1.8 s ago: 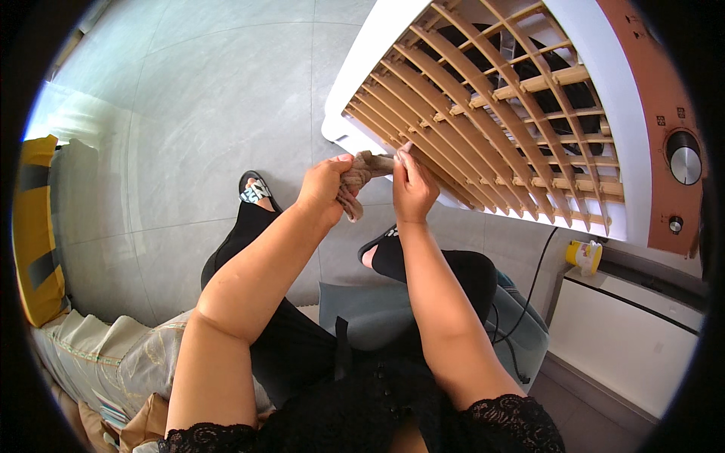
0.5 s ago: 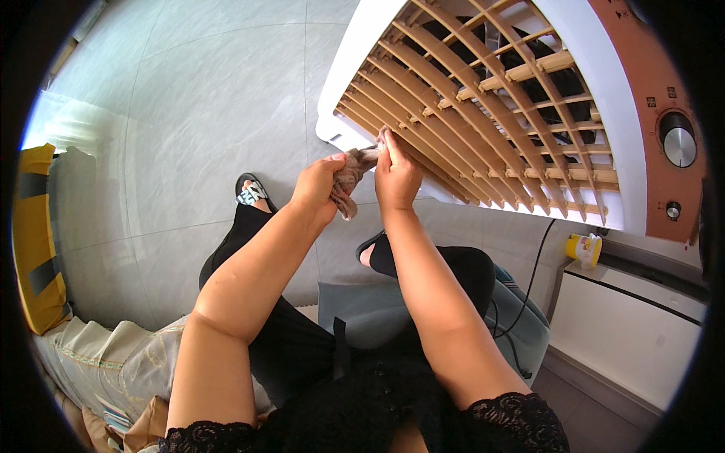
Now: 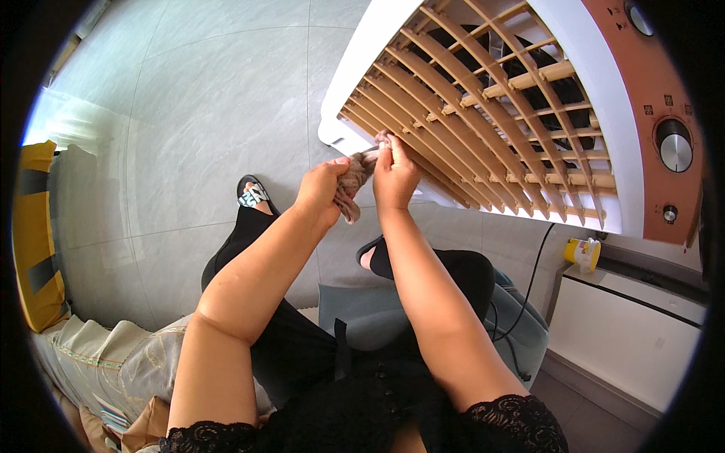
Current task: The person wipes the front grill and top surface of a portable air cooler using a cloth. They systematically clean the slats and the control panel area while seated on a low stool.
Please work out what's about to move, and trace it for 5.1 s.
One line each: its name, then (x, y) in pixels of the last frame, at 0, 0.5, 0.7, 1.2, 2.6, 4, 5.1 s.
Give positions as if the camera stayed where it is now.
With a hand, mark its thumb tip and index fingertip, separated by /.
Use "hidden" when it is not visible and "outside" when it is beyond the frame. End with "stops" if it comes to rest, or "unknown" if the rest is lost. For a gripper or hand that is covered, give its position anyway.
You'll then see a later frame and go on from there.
pinkish-brown cleaning cloth: (357, 176) (358, 175) (361, 179) (371, 178) (369, 174) (398, 185) (401, 126)
left hand: (345, 158)/(349, 160) (344, 159)/(349, 160) (343, 160)/(348, 160) (345, 160)/(351, 162) (351, 156)/(356, 162) (403, 203)/(394, 175) (392, 132)/(396, 117)
right hand: (387, 143)/(385, 133) (391, 156)/(395, 139) (407, 161)/(409, 152) (410, 167)/(411, 157) (407, 141)/(411, 126) (425, 175)/(411, 175) (414, 182)/(410, 180)

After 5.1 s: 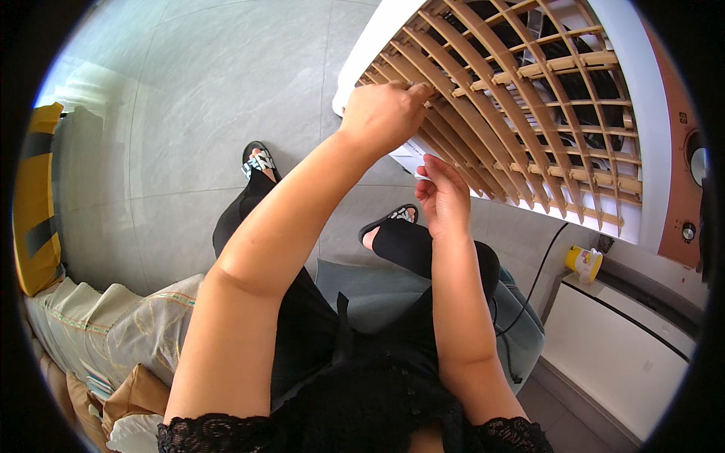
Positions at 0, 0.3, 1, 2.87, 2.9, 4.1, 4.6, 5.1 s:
pinkish-brown cleaning cloth: (424, 100) (347, 122) (455, 81) (424, 84) (426, 83) (412, 180) (405, 192) (464, 122)
left hand: (413, 104)/(419, 90) (424, 99)/(425, 87) (445, 86)/(447, 73) (401, 31)/(401, 29) (404, 33)/(405, 31) (393, 109)/(413, 96) (409, 133)/(421, 124) (469, 115)/(462, 98)
right hand: (431, 160)/(427, 158) (427, 166)/(424, 166) (418, 183)/(414, 181) (473, 122)/(449, 124) (473, 122)/(449, 123) (469, 120)/(442, 124) (449, 128)/(436, 118) (488, 114)/(494, 110)

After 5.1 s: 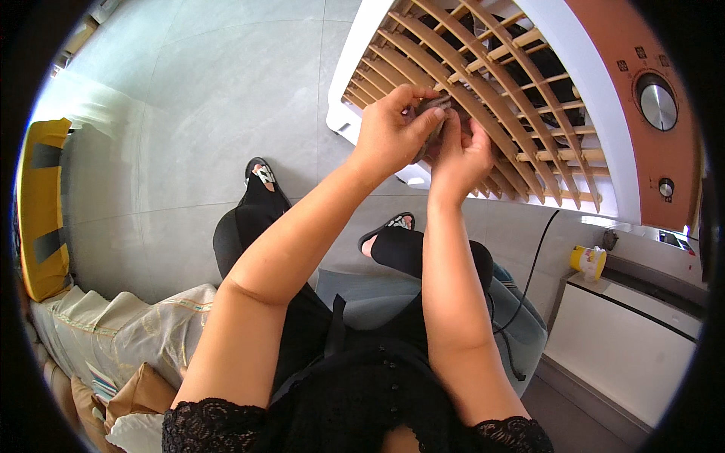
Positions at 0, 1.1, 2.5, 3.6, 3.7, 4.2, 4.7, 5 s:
pinkish-brown cleaning cloth: (433, 122) (433, 125) (435, 132) (426, 154) (419, 157) (412, 158) stops
left hand: (435, 114)/(429, 101) (426, 130)/(412, 84) (423, 106)/(422, 116) (429, 122)/(423, 128) (428, 121)/(421, 127) (423, 121)/(419, 125) stops
right hand: (454, 113)/(462, 109) (448, 135)/(444, 108) (481, 123)/(453, 127) (492, 140)/(502, 125) (490, 140)/(499, 127) (496, 137)/(502, 129) (503, 132)/(502, 130) (534, 126)/(540, 115)

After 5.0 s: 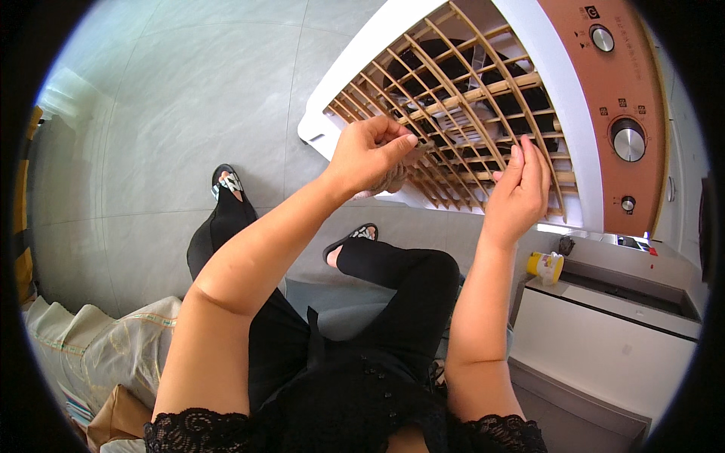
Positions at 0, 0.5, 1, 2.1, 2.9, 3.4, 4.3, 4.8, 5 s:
pinkish-brown cleaning cloth: (397, 176) (393, 178) (379, 215) (368, 119) (388, 153) (361, 191) (380, 183) (393, 179) (381, 192)
left hand: (411, 141)/(404, 143) (412, 140)/(406, 140) (408, 178)/(406, 169) (377, 142)/(370, 144) (373, 152)/(369, 152) stops
right hand: (516, 151)/(521, 142) (522, 145)/(521, 143) (421, 172)/(414, 168) (419, 120)/(406, 116) (430, 166)/(432, 159) (401, 136)/(412, 124) (421, 173)/(421, 166) (434, 194)/(437, 185) (430, 188)/(426, 184)

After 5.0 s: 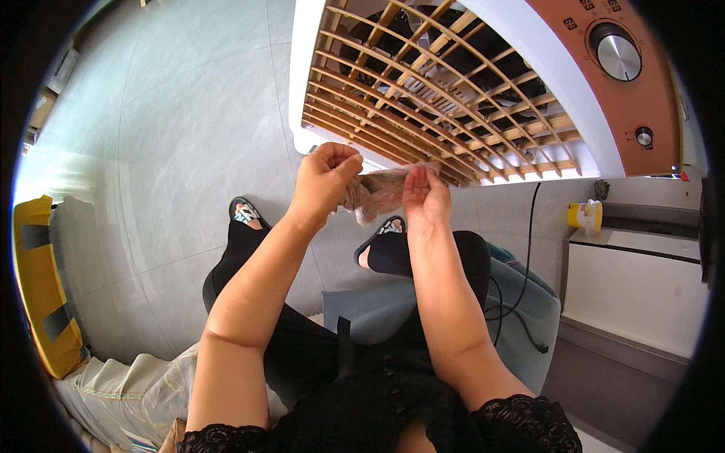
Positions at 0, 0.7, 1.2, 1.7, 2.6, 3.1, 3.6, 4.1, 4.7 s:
pinkish-brown cleaning cloth: (379, 189) (376, 168) (389, 196) (411, 195) (371, 168) (370, 171) (352, 160) (367, 177) (358, 149)
left hand: (357, 155)/(355, 155) (345, 146)/(342, 147) (370, 171)/(367, 168) (376, 180)/(372, 177) (355, 180)/(346, 174) (352, 179)/(342, 173) (353, 179)/(340, 169) (363, 160)/(355, 178) (360, 160)/(351, 170)
right hand: (433, 170)/(428, 167) (430, 160)/(429, 157) (446, 174)/(449, 173) (484, 180)/(480, 170) (409, 169)/(395, 163) (398, 172)/(398, 165) (366, 141)/(365, 149) (385, 154)/(391, 147) (360, 152)/(360, 131)

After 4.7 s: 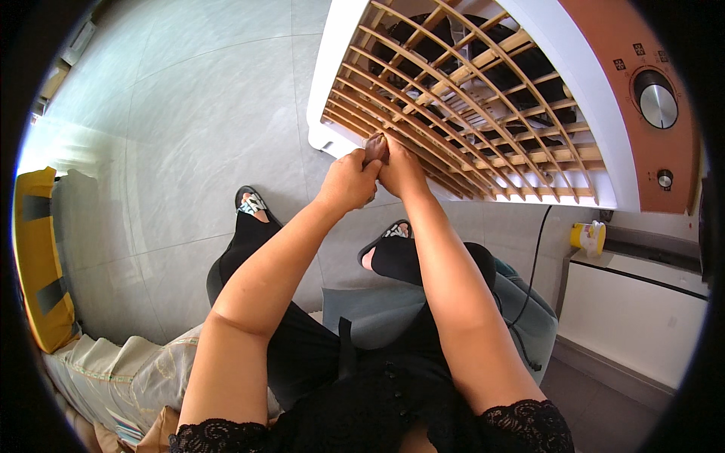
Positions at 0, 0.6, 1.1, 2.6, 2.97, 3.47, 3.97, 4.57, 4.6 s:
pinkish-brown cleaning cloth: (375, 151) (378, 150) (394, 173) (358, 134) (340, 132) (388, 161) (415, 182) stops
left hand: (376, 163)/(366, 172) (377, 165)/(368, 173) (380, 175)/(374, 183) (348, 137)/(352, 146) (337, 134)/(340, 139) (379, 162)/(380, 169) (405, 189)/(403, 180) (404, 196)/(399, 188) (403, 196)/(399, 189)
right hand: (376, 154)/(379, 132) (385, 151)/(382, 132) (407, 173)/(411, 156) (359, 132)/(373, 122) (347, 119)/(359, 121) (400, 155)/(405, 143) (435, 176)/(439, 174) (440, 185)/(449, 173) (439, 185)/(449, 172)

